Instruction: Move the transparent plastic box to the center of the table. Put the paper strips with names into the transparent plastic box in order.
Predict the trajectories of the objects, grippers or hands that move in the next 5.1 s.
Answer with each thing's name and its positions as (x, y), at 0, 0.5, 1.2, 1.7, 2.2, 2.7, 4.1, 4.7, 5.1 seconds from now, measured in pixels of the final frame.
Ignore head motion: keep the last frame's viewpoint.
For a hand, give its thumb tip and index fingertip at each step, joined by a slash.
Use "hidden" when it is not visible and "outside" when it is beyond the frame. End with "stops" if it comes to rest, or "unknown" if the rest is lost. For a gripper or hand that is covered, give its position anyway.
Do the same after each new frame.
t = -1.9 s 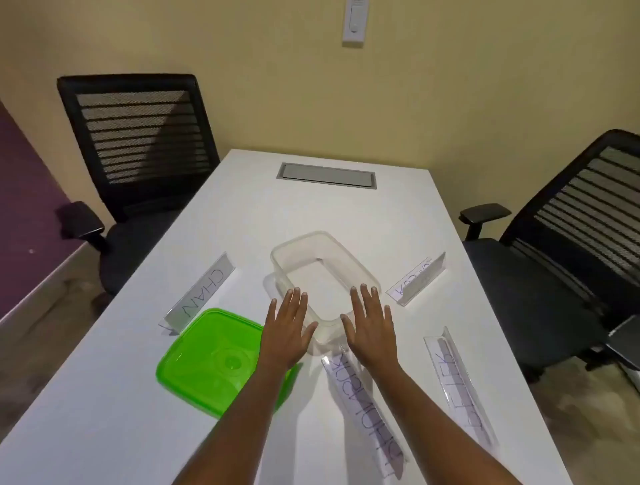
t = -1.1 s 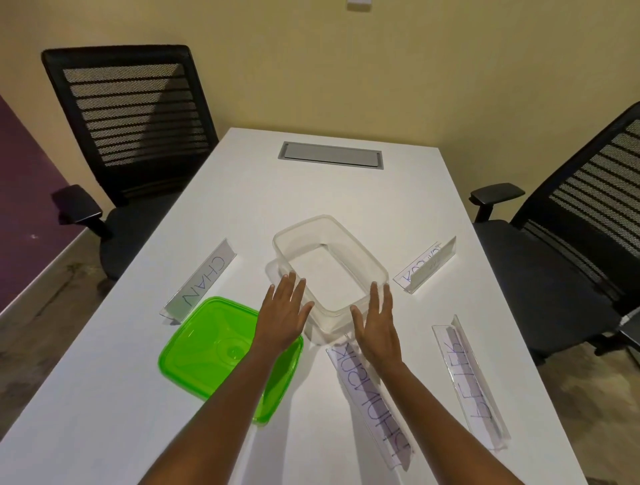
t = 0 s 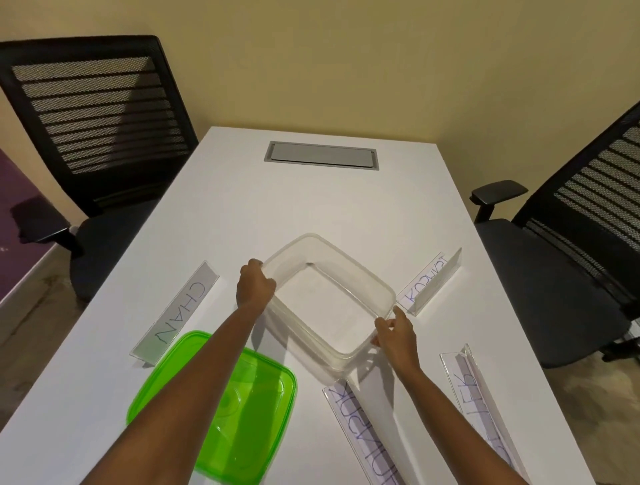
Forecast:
transparent plastic box: (328, 300) (327, 307) (335, 312) stops
PHUNSUK name strip: (366, 436) (366, 436) (366, 436) (366, 436) (370, 443) (395, 409) (397, 306) (367, 284) (347, 267)
left hand: (263, 282)/(257, 266) (255, 298)/(257, 290) (274, 328)/(267, 324) (286, 353)/(286, 364) (364, 411)/(377, 425) (375, 405)/(389, 388) (394, 366)/(388, 328) (315, 302)/(330, 290) (281, 283)/(288, 275)
right hand: (380, 320)/(387, 308) (377, 342)/(387, 325) (403, 321)/(403, 308) (411, 343)/(420, 333) (380, 414)/(374, 409) (395, 409)/(392, 399) (384, 306)/(385, 304) (442, 272)/(432, 274) (412, 274)/(409, 266)

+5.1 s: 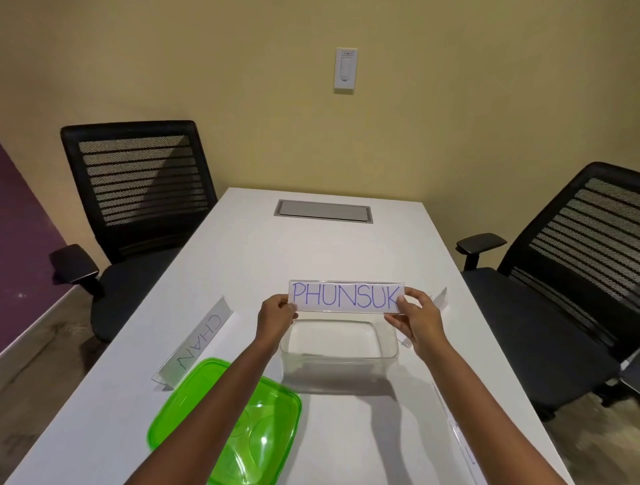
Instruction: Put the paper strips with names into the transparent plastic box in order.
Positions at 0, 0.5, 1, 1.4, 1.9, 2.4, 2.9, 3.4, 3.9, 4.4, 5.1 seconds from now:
PHUNSUK name strip: (346, 297) (342, 311) (340, 319) (336, 327) (335, 327) stops
PETER name strip: (462, 440) (462, 440) (462, 440) (462, 440) (462, 440) (462, 440) (473, 438) (479, 444) (473, 418) (454, 386) (421, 356)
left hand: (292, 306)/(298, 301) (291, 314)/(297, 314) (301, 322)/(297, 321) (304, 330)/(297, 327) (305, 330)/(294, 324) (356, 331)/(361, 305) (437, 418)/(429, 399) (440, 424)/(449, 432) (414, 392)/(422, 395) (391, 368)/(392, 361) (349, 314)/(363, 334)
right hand: (398, 298)/(396, 292) (393, 316)/(388, 309) (372, 318)/(376, 315) (364, 331)/(368, 327) (359, 332)/(365, 328) (402, 325)/(393, 320) (466, 401)/(473, 394) (486, 440)/(487, 429) (487, 476)/(472, 429) (514, 394)/(520, 378) (487, 346)/(481, 338)

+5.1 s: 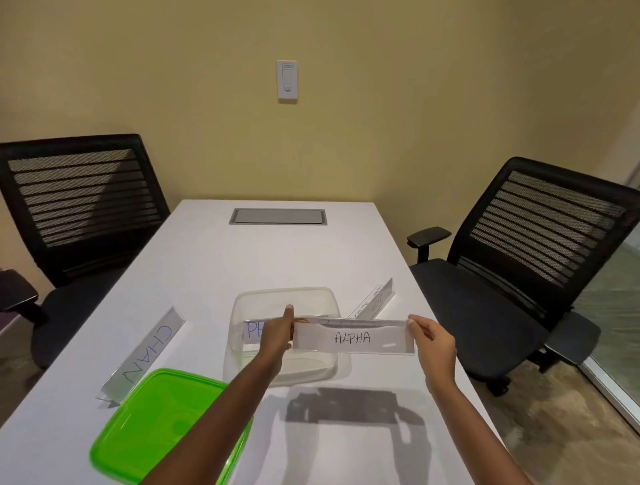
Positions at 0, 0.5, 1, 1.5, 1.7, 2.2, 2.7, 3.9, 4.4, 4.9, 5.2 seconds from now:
PETER name strip: (353, 337) (342, 303) (321, 278) (302, 305) (294, 314) (287, 338) (286, 345) stops
KOSAKSI name strip: (374, 301) (374, 301) (374, 301) (374, 301) (374, 301) (374, 301) (374, 301) (371, 294) (371, 298) (383, 301) (379, 283)
left hand: (289, 308)/(302, 324) (299, 317)/(307, 320) (306, 318)/(318, 334) (274, 308)/(278, 273) (271, 325)/(275, 298) (260, 349)/(260, 342) (265, 356)/(261, 345) (357, 308)/(360, 299) (362, 323)/(357, 322) (355, 300)/(358, 303) (342, 279)/(350, 284)
right hand: (412, 322)/(409, 317) (350, 288)/(377, 288) (314, 311)/(319, 303) (332, 319)/(325, 307) (326, 319)/(304, 303) (316, 344)/(297, 330) (316, 347)/(297, 339) (372, 304)/(362, 302) (372, 311)/(364, 308) (378, 291)/(367, 292) (373, 279)/(367, 267)

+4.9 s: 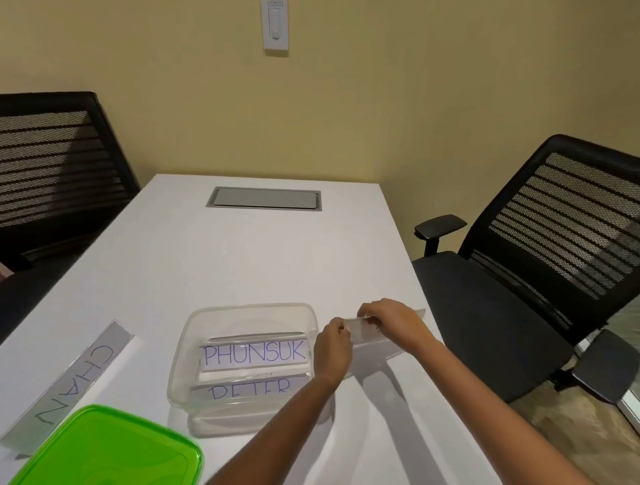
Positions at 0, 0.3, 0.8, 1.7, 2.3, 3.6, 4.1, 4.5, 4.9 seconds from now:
KOSAKSI name strip: (378, 332) (372, 318) (326, 339) (255, 341) (256, 339) (250, 354) stops
CHAN name strip: (68, 387) (68, 387) (68, 387) (68, 387) (68, 387) (68, 387) (70, 381) (75, 383) (71, 372)
left hand: (342, 328)/(345, 330) (323, 305)/(333, 315) (259, 313)/(253, 325) (212, 359)/(213, 329) (211, 350)/(213, 332) (206, 339)/(218, 331) (65, 389)/(79, 366) outside/(13, 432) (1, 425)/(19, 429)
right hand: (372, 315)/(358, 315) (365, 310)/(359, 289) (370, 348)/(364, 310) (298, 332)/(290, 322) (291, 329)/(279, 314) (244, 329)/(242, 323) (130, 376)/(130, 378) (115, 434)/(132, 416) (105, 421)/(120, 399)

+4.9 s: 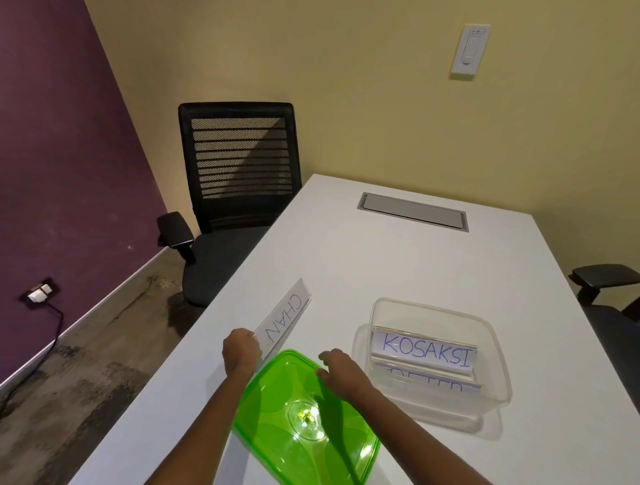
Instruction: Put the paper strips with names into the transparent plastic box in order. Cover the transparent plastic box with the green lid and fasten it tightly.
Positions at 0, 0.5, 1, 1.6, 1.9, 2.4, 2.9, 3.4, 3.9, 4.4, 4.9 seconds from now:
CHAN name strip: (280, 320) (346, 282) (405, 288) (466, 332) (455, 353) (435, 374) (429, 377) stops
left hand: (249, 343)/(255, 350) (328, 327)/(331, 322) (394, 324)/(384, 312) (425, 323)/(415, 266) (420, 337)/(419, 298) (390, 359)/(392, 346) (389, 364)/(390, 353) (404, 348)/(407, 337) (363, 365)/(371, 338) (335, 428)/(318, 394) (358, 476)/(325, 409)
right hand: (316, 366)/(319, 353) (333, 310)/(332, 328) (407, 326)/(403, 328) (503, 369)/(492, 348) (498, 368)/(485, 341) (469, 383)/(457, 356) (466, 388)/(454, 362) (472, 383)/(454, 359) (445, 377)/(429, 372) (382, 440)/(382, 439) (375, 441)/(371, 441)

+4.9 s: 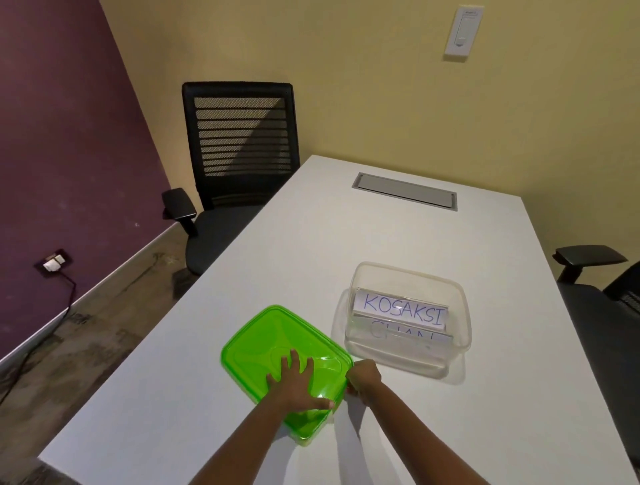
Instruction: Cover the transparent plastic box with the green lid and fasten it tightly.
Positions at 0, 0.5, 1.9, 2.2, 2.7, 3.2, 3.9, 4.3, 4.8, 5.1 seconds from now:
green plastic lid: (287, 370) (271, 335) (414, 278) (416, 288) (408, 301) stops
left hand: (332, 405)/(308, 355) (306, 345)/(313, 309) (350, 256)/(353, 254) (354, 286)/(366, 285) (351, 294)/(345, 289) (354, 307)/(354, 313) (348, 313)/(346, 315) (388, 323)/(383, 329) (435, 338)/(440, 349) (436, 338)/(442, 348)
right hand: (350, 380)/(346, 378) (320, 329)/(323, 325) (480, 299)/(473, 293) (481, 306)/(479, 304) (466, 310)/(463, 311) (466, 322)/(462, 328) (464, 333)/(455, 343) (462, 336)/(461, 341) (461, 339)/(466, 348) (461, 337)/(465, 345)

